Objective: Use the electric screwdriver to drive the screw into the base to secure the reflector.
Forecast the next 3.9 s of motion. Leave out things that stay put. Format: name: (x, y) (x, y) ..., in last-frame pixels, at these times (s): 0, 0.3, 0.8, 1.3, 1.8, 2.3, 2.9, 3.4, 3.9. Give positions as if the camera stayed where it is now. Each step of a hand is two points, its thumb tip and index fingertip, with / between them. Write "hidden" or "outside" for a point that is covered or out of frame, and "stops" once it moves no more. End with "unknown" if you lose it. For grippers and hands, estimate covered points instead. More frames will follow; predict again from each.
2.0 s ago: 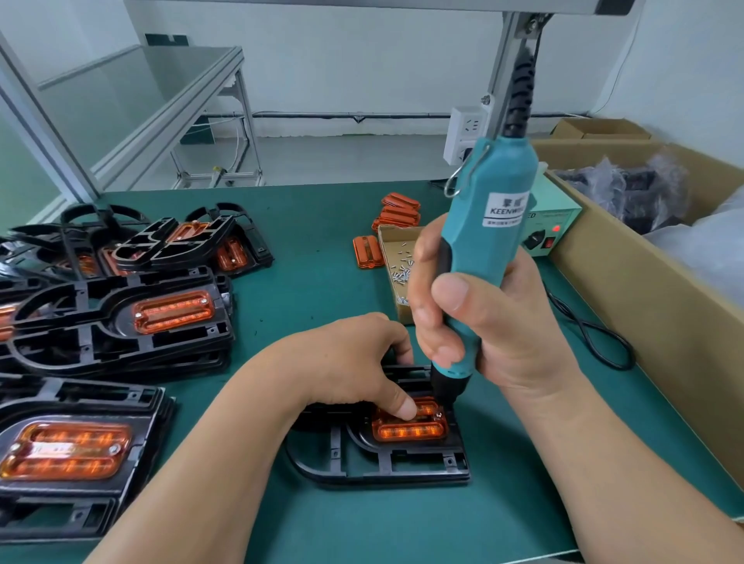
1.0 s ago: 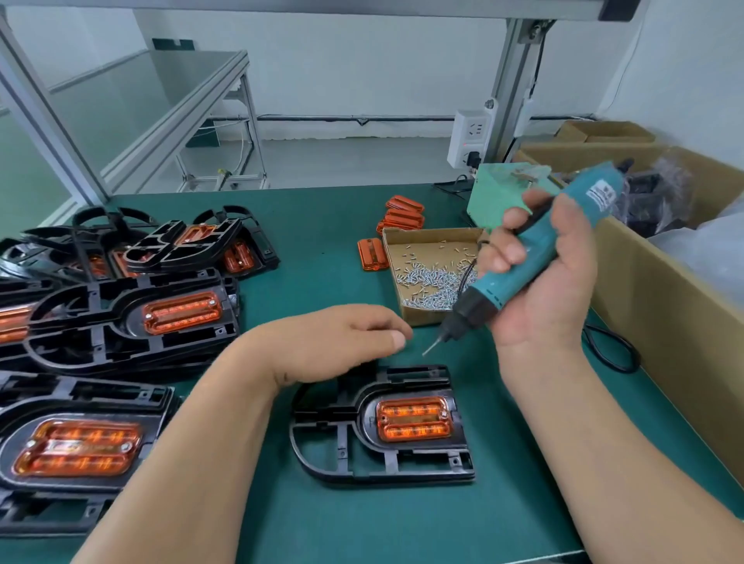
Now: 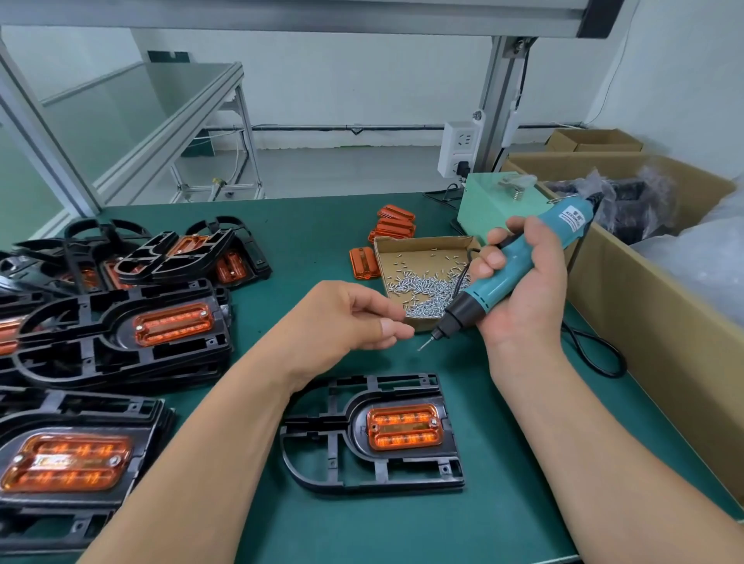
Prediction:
teal electric screwdriver: (514, 267) (517, 265) (526, 257) (528, 255) (514, 253) (511, 255) (513, 256) (462, 266) (447, 265)
small silver screw: hidden hidden (417, 331) (419, 331) (404, 304) (403, 304) (396, 318) (386, 416) (379, 427)
left hand: (391, 330)/(397, 318) (393, 328)/(397, 326) (411, 338)/(409, 329) (416, 340)/(409, 329) (399, 310)/(396, 303) (395, 310)/(392, 296) (368, 294)/(375, 309) (375, 389)/(380, 369) (373, 390)/(373, 376)
right hand: (516, 224)/(508, 229) (532, 216)/(516, 224) (545, 208)/(526, 219) (545, 206)/(526, 217) (537, 216)/(515, 220) (521, 222)/(506, 225) (527, 219)/(507, 228) (448, 236)/(434, 239) (417, 248)/(408, 248)

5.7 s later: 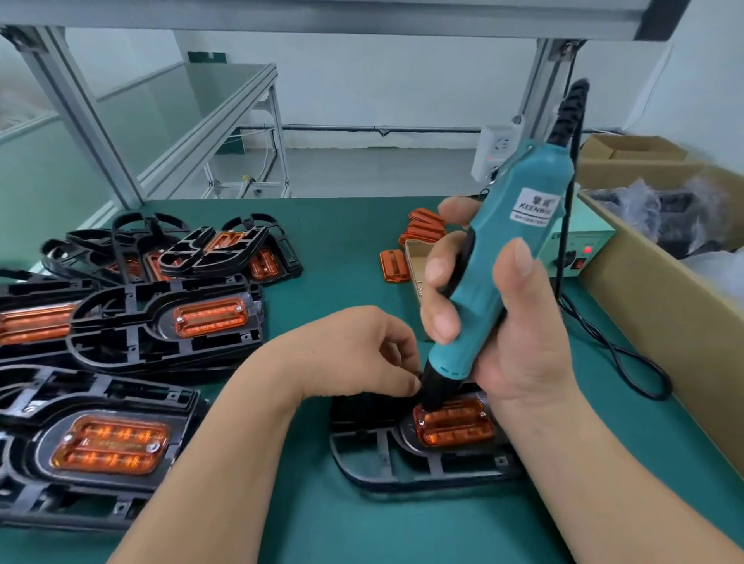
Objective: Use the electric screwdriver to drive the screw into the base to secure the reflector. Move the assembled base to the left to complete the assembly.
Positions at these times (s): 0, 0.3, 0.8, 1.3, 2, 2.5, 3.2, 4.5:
teal electric screwdriver: (498, 258) (514, 253) (553, 274) (601, 275) (608, 290) (606, 290) (605, 313) (620, 346)
black plastic base with orange reflector: (423, 434) (419, 431) (386, 413) (388, 412) (384, 399) (382, 384) (284, 291) (185, 297)
small silver screw: hidden (417, 421) (387, 407) hidden hidden hidden (280, 292) (189, 295)
left hand: (418, 384)/(416, 375) (417, 385)/(423, 371) (393, 374)/(408, 354) (406, 454)/(423, 344) (412, 445)/(419, 333) (412, 425)/(410, 330) (322, 332)/(316, 234) (207, 326)/(167, 246)
right hand: (497, 241)/(433, 216) (533, 210)/(464, 204) (584, 214)/(538, 224) (627, 217)/(587, 230) (580, 243)/(579, 246) (580, 245)/(576, 247) (567, 275)/(575, 278) (578, 311)/(596, 296)

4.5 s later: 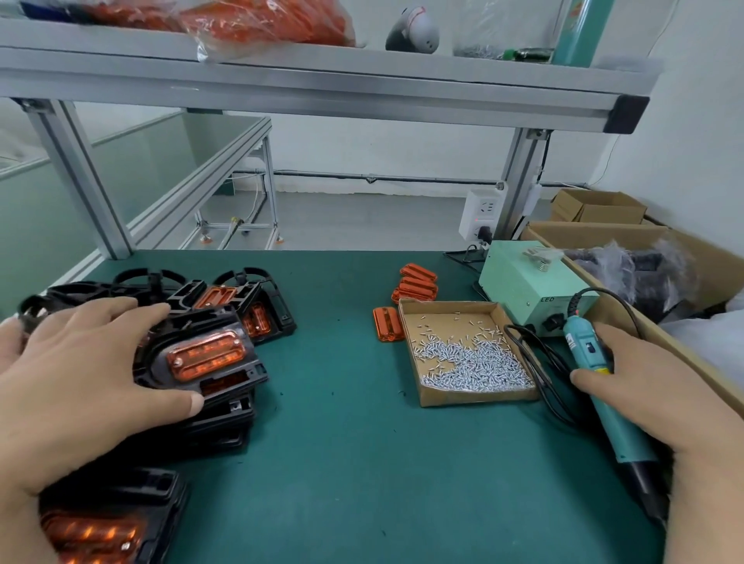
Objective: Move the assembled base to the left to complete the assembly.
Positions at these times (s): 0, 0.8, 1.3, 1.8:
teal electric screwdriver: (614, 413) (601, 416) (597, 405) (596, 425)
black plastic base with orange reflector: (172, 363) (224, 354) (270, 368) (320, 397)
small silver screw: (177, 362) (235, 350) (279, 363) (329, 389)
left hand: (195, 398)/(156, 306) (209, 406)/(186, 315) (293, 398)/(262, 317) (343, 436)/(298, 395)
right hand: (570, 375)/(587, 361) (556, 361)/(570, 331) (567, 323)/(572, 312) (528, 326)/(527, 324)

